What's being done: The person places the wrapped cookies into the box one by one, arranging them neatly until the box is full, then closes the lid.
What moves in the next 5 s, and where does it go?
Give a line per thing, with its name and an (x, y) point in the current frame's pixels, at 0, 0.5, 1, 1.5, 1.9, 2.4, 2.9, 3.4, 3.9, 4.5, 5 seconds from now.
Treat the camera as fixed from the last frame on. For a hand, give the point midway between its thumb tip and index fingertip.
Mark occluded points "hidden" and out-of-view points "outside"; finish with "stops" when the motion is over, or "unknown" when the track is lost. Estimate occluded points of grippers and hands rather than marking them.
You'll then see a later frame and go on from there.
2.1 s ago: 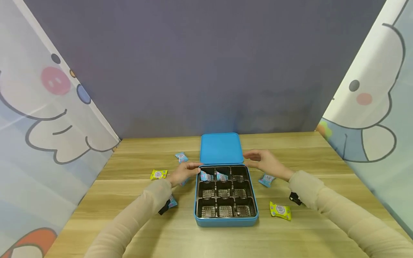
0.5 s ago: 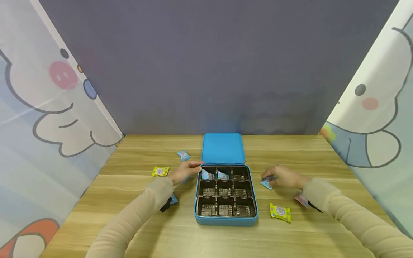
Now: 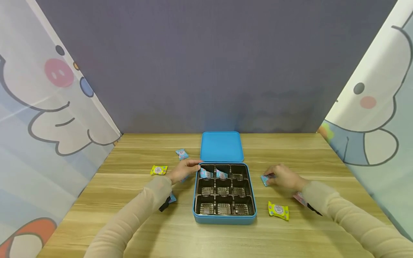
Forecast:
blue wrapped cookie: (266, 179) (269, 179) (268, 179) (267, 176) (267, 176) (266, 173) (263, 167) (261, 166) (257, 159) (255, 158) (251, 159)
right hand: (267, 183) (268, 176) (269, 180) (268, 181) (267, 180) (267, 177) (263, 171) (262, 169) (257, 163) (255, 160) (250, 163)

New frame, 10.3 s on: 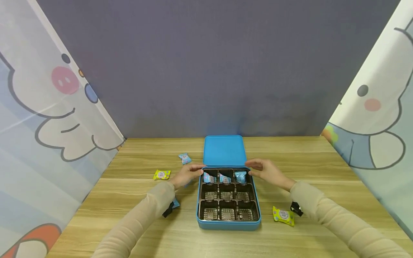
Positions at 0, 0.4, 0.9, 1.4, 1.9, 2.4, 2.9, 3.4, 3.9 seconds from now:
right hand: (248, 171) (253, 174) (268, 174) (284, 180) (300, 188) (308, 199) (310, 206) (309, 201) (309, 199)

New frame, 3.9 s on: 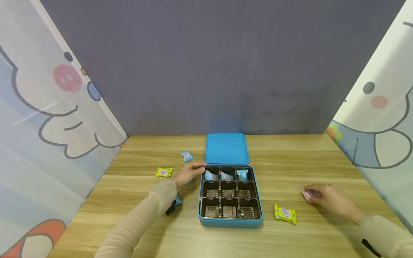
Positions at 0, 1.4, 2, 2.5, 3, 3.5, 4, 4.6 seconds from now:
pink wrapped cookie: (310, 196) (311, 194) (309, 192) (308, 189) (304, 186) (296, 175) (288, 174) (281, 171)
right hand: (311, 198) (310, 199) (311, 198) (309, 194) (306, 190) (297, 179) (288, 177) (280, 174)

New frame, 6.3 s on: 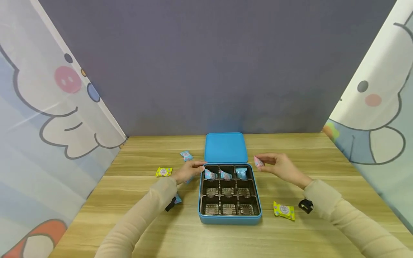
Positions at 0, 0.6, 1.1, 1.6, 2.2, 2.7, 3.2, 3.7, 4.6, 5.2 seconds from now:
pink wrapped cookie: (259, 163) (253, 164) (248, 163) (241, 164) (231, 164) (221, 168) (214, 171) (210, 176) (209, 181) (211, 184)
right hand: (258, 164) (253, 166) (246, 165) (239, 166) (228, 167) (217, 170) (210, 173) (206, 179) (205, 185) (207, 187)

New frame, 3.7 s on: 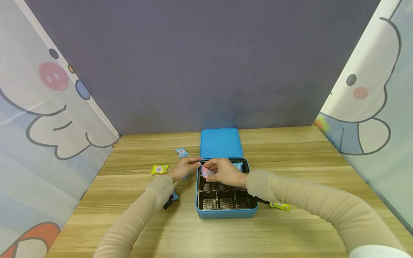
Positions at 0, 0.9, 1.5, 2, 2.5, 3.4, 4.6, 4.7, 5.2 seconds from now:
pink wrapped cookie: (207, 172) (206, 178) (208, 180) (206, 185) stops
right hand: (203, 176) (203, 181) (204, 183) (204, 183) (204, 182) (214, 173) (261, 173) (263, 173) (270, 184)

